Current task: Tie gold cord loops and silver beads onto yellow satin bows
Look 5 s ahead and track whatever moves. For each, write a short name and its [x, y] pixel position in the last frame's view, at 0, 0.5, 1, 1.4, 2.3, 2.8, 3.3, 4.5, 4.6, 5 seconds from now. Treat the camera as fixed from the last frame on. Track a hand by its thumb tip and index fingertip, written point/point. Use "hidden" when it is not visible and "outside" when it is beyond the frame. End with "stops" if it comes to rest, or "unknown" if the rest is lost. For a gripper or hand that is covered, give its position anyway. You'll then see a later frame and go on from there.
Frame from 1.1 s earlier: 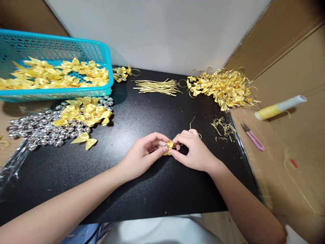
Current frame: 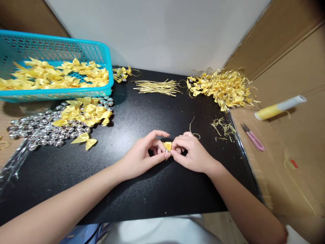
yellow satin bow with silver bead: [168, 147] [165, 149] [166, 153] [166, 153] [159, 146] [115, 112] [157, 141] stops
needle with gold thread: [191, 129] [189, 131] [188, 134] [188, 133] [181, 140] [164, 115] [202, 124] [195, 128] stops
left hand: [170, 155]/[170, 140] [169, 152]/[164, 152] [168, 152]/[170, 154] [171, 155]/[169, 154] [162, 147]/[160, 144] [116, 112]/[112, 106] [159, 144]/[160, 140] [110, 125]/[110, 120] [111, 124]/[111, 121] [107, 120]/[112, 113]
right hand: [172, 151]/[176, 156] [169, 152]/[173, 155] [175, 147]/[193, 152] [170, 149]/[195, 154] [193, 132]/[216, 141] [207, 121]/[205, 127] [245, 107]/[245, 108] [236, 108]/[238, 108] stops

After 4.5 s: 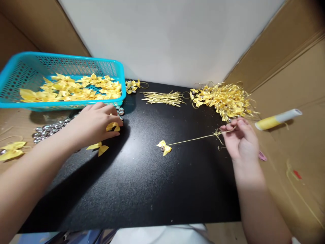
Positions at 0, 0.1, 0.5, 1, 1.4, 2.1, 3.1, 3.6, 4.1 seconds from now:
yellow satin bow with silver bead: [164, 148] [164, 148] [164, 148] [164, 148] [164, 148] [183, 157] [182, 169] stops
needle with gold thread: [201, 138] [201, 138] [200, 139] [200, 140] [198, 138] [244, 131] [187, 133] stops
short gold cord piece: hidden hidden hidden hidden hidden hidden hidden [178, 107] [186, 136]
left hand: [121, 132]/[121, 128] [122, 131]/[121, 129] [120, 128]/[124, 122] [154, 112]/[156, 106] [162, 103]/[160, 105] [187, 159]/[191, 160] [187, 170]/[184, 169] [181, 159]/[179, 158] [173, 137]/[172, 133]
right hand: [237, 120]/[239, 120] [237, 120]/[239, 120] [236, 120]/[238, 121] [234, 121]/[235, 121] [219, 121]/[222, 120] unknown

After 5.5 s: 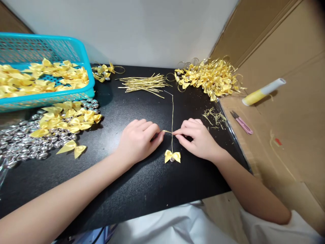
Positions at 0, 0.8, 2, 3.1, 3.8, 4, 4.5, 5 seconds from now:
short gold cord piece: [169, 132] [165, 134] [170, 133] [166, 142] [171, 147] stops
left hand: [162, 132]/[155, 137] [163, 128]/[160, 142] [168, 133]/[160, 130] [171, 140]/[161, 134] [170, 143]/[169, 146] [170, 143]/[168, 146] stops
right hand: [177, 135]/[173, 137] [164, 149]/[171, 141] [168, 138]/[175, 133] [172, 141]/[172, 140] [174, 142]/[175, 149] [174, 144]/[174, 148] [176, 143]/[178, 150] [175, 144]/[177, 152]

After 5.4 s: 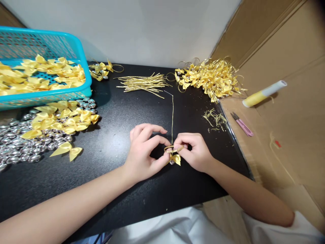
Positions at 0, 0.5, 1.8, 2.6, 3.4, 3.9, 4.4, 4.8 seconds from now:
yellow satin bow with silver bead: [174, 159] [173, 159] [175, 151] [174, 152] [176, 153] [175, 152] [168, 148] [168, 149]
short gold cord piece: [173, 149] [174, 152] [177, 158] [177, 159] [180, 159] [181, 156] [174, 152] [175, 152]
left hand: [168, 148]/[168, 147] [169, 147]/[167, 150] [172, 151]/[172, 152] [169, 146]/[169, 148] unknown
right hand: [176, 146]/[179, 155] [175, 147]/[179, 156] [180, 152]/[181, 159] [181, 151]/[182, 159] [180, 151]/[185, 160] [181, 150]/[185, 159] [175, 146]/[178, 155] [171, 145]/[175, 154]

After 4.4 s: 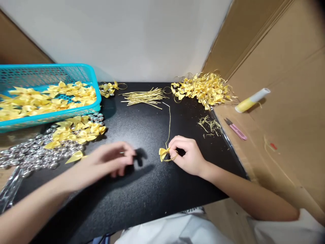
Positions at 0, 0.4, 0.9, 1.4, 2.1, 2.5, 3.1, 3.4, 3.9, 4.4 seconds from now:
yellow satin bow with silver bead: [165, 153] [165, 154] [163, 158] [162, 155] [161, 151] [162, 151] [159, 144] [157, 141] [156, 141] [139, 127]
needle with gold thread: [170, 123] [170, 123] [170, 123] [170, 123] [170, 123] [170, 123] [185, 141] [189, 140] [187, 150] [166, 142]
short gold cord piece: [170, 157] [171, 157] [170, 162] [165, 159] [163, 149] [164, 148] [153, 141] [151, 137] [148, 142] [128, 125]
right hand: [171, 151]/[173, 159] [168, 151]/[171, 159] [167, 154]/[171, 162] [165, 154]/[171, 163] [166, 152]/[164, 149] [166, 149]/[165, 153] [201, 143]/[201, 149] [217, 135]/[220, 144] [226, 162]/[229, 161] [188, 155]/[187, 155]

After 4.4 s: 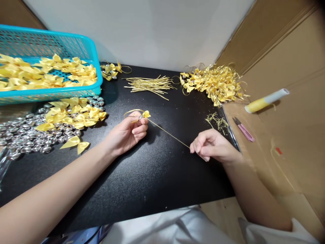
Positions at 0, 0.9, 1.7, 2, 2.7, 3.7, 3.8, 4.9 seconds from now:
yellow satin bow with silver bead: [145, 116] [173, 161] [164, 140] [159, 134] [157, 141] [168, 149] stops
needle with gold thread: [172, 136] [189, 143] [186, 147] [192, 138] [181, 146] [177, 151] stops
short gold cord piece: [133, 113] [161, 161] [155, 143] [155, 138] [144, 138] [158, 148] stops
left hand: [146, 121]/[138, 121] [175, 161]/[162, 164] [164, 140]/[155, 148] [160, 135]/[153, 144] [160, 143]/[151, 135] [170, 150]/[175, 141] [170, 150]/[175, 141] [170, 150]/[165, 153]
right hand: [199, 151]/[196, 152] [188, 121]/[187, 124] [197, 123]/[197, 129] [222, 115]/[223, 124] [183, 134]/[184, 141] [182, 151]/[189, 163] stops

